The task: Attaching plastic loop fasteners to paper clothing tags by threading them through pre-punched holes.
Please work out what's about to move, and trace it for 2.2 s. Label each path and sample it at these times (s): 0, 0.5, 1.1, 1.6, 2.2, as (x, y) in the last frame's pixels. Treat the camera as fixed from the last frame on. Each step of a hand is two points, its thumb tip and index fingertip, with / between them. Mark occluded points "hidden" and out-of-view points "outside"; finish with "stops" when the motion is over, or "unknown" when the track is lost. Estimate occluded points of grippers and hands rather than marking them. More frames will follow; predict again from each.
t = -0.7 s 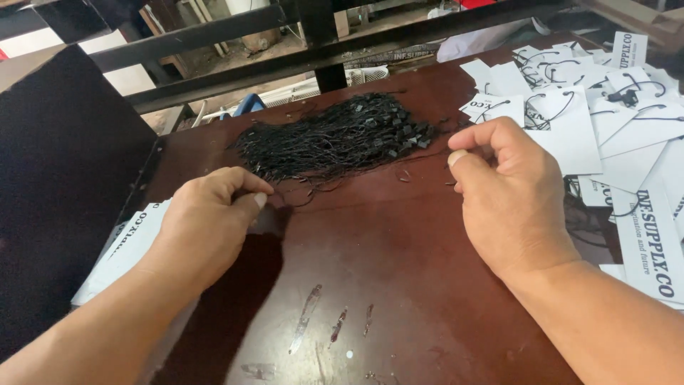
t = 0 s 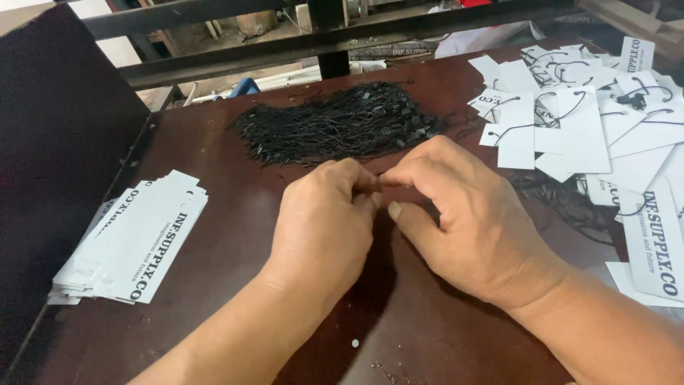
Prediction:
black string loop fastener: (382, 184) (399, 187) (398, 196) stops
left hand: (368, 196)/(377, 194) (388, 182)/(396, 168) (193, 203)/(175, 196) (176, 229)/(147, 230) (156, 231)/(144, 228)
right hand: (402, 200)/(389, 180) (401, 202)/(397, 197) (410, 186)/(410, 203) stops

